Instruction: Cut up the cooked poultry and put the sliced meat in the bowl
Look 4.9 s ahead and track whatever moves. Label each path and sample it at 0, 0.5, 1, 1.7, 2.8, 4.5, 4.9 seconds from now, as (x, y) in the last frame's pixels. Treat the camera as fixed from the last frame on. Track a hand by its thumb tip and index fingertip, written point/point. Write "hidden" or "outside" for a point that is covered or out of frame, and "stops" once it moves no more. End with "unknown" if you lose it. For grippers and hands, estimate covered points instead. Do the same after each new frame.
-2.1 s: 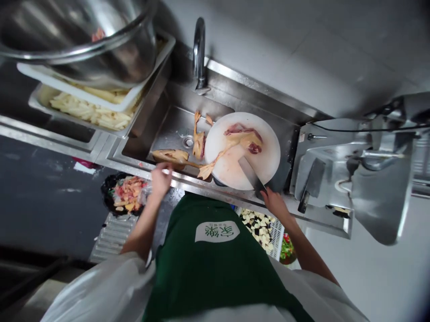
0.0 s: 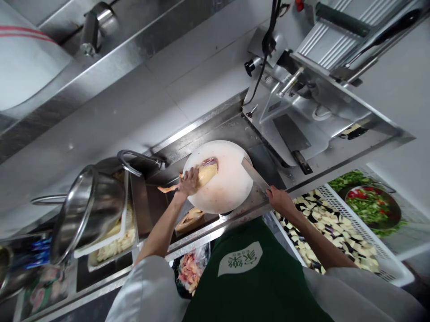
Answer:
poultry half with leg: (203, 174) (204, 170) (202, 168) (208, 179) (209, 177) (211, 172) (212, 175)
left hand: (198, 185)/(200, 167) (206, 176)/(205, 159) (206, 170)/(201, 157) (208, 192)/(211, 177) (210, 187)/(215, 179) (194, 167)/(198, 171) (212, 170)/(199, 171)

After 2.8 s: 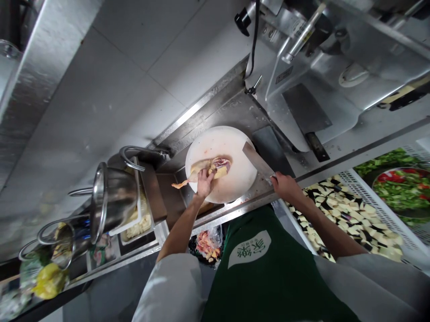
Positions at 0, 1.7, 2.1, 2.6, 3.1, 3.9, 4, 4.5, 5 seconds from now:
steel cleaver: (259, 163) (258, 161) (259, 160) (257, 162) (257, 160) (215, 175) (209, 171) (194, 163) (186, 163)
poultry half with leg: (210, 168) (212, 164) (213, 166) (216, 170) (214, 173) (211, 172) (211, 171) (209, 170) (212, 177)
left hand: (212, 179)/(216, 170) (192, 160)/(198, 163) (212, 162)/(199, 163) (214, 167)/(202, 165) (217, 185)/(211, 179) (215, 185)/(214, 182) (215, 185)/(214, 182) (212, 186)/(215, 184) (213, 190)/(215, 189)
right hand: (272, 179)/(275, 180) (272, 176)/(276, 178) (273, 176)/(277, 178) (271, 177)/(275, 178) (271, 177)/(275, 177) (229, 190)/(233, 188) (225, 186)/(228, 184) (204, 174)/(210, 173) (198, 170)/(202, 169)

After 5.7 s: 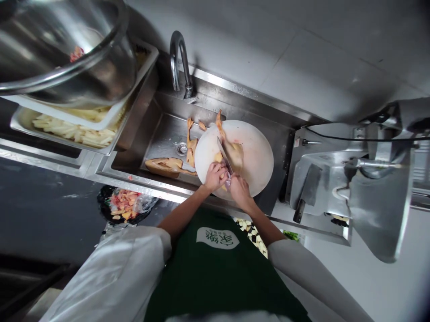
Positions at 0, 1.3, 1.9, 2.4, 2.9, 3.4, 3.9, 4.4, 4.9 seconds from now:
steel cleaver: (224, 157) (227, 152) (236, 171) (233, 169) (229, 150) (227, 146) (227, 142) (226, 143) (233, 137)
left hand: (228, 173)/(229, 171) (226, 176)/(227, 172) (225, 154)/(225, 156) (229, 153)/(227, 154) (230, 169)/(230, 167) (222, 168)/(222, 168) (221, 168)/(224, 166) (220, 170)/(221, 169) (221, 170)/(220, 172)
right hand: (229, 176)/(231, 175) (235, 168)/(235, 168) unknown

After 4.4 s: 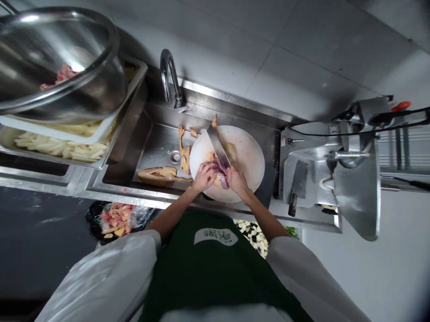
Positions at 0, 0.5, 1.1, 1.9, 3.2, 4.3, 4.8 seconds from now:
steel cleaver: (218, 148) (224, 142) (223, 132) (230, 172) (226, 166) (231, 171) (228, 171)
right hand: (228, 168)/(229, 171) (227, 159)/(229, 160) (228, 160)/(229, 161) (242, 190)/(243, 190) (237, 184)/(237, 185) (243, 184)/(244, 184) (243, 192)/(241, 188)

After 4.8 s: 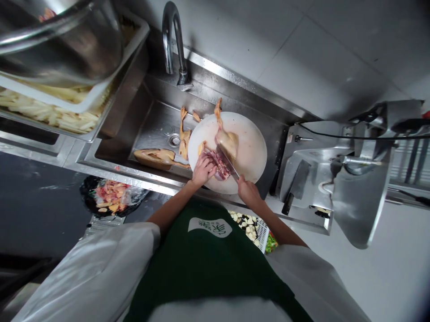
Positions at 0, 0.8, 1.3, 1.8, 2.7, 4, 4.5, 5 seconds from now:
steel cleaver: (228, 162) (223, 150) (226, 151) (223, 157) (228, 164) (246, 177) stops
poultry half with leg: (226, 147) (228, 146) (230, 143) (227, 144) (227, 143) (243, 143) stops
poultry breast piece: hidden hidden hidden hidden (213, 168) (231, 155) (230, 160) (231, 152)
left hand: (217, 168)/(217, 167) (214, 169)/(215, 168) (213, 169)/(213, 168) (211, 169)/(212, 168) (209, 174)/(210, 172) (221, 157)/(226, 154) (223, 160)/(233, 150) (229, 161)/(232, 146)
right hand: (240, 186)/(239, 182) (232, 169)/(233, 167) (235, 166)/(235, 166) (231, 175)/(232, 175) (235, 183)/(236, 183) (248, 195)/(249, 196) stops

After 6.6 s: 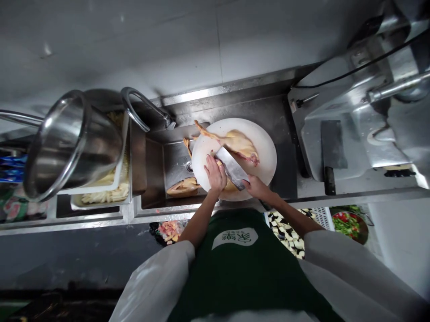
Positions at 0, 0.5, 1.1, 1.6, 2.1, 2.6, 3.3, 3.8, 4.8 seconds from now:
steel cleaver: (232, 167) (225, 162) (215, 155) (215, 161) (206, 149) (226, 181) (214, 167) (222, 167) (240, 199)
poultry breast piece: (224, 176) (223, 174) (222, 177) (217, 181) (209, 181) (211, 182) (211, 184) (206, 184) (196, 184)
small dark red meat piece: hidden hidden hidden hidden hidden (213, 171) (213, 171) (227, 170) (230, 171)
left hand: (220, 165)/(211, 154) (221, 166)/(212, 155) (219, 168)/(219, 160) (211, 170)/(209, 171) (200, 181)/(196, 179) (219, 182)/(220, 179) (218, 188)/(219, 185) unknown
right hand: (240, 178)/(240, 177) (237, 175)/(237, 175) (224, 173)/(226, 172) (224, 176)/(226, 174) (218, 166)/(218, 164) (239, 199)/(238, 194) (226, 186)/(228, 184) (233, 185)/(236, 182) (249, 218)/(252, 218)

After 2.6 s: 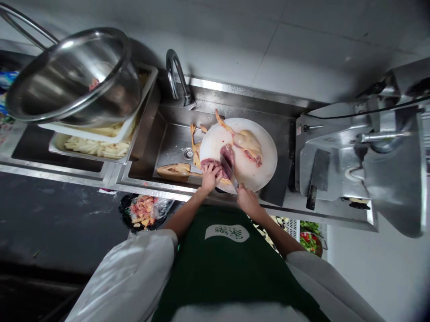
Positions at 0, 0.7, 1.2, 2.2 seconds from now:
steel cleaver: (229, 172) (222, 156) (231, 158) (236, 192)
poultry breast piece: (214, 169) (213, 171) (210, 169) (203, 164)
small dark red meat piece: (228, 154) (228, 154) (241, 159) (239, 161)
right hand: (238, 190)/(237, 187) (228, 176)/(230, 175) (237, 176)/(239, 175) (241, 210)/(242, 212)

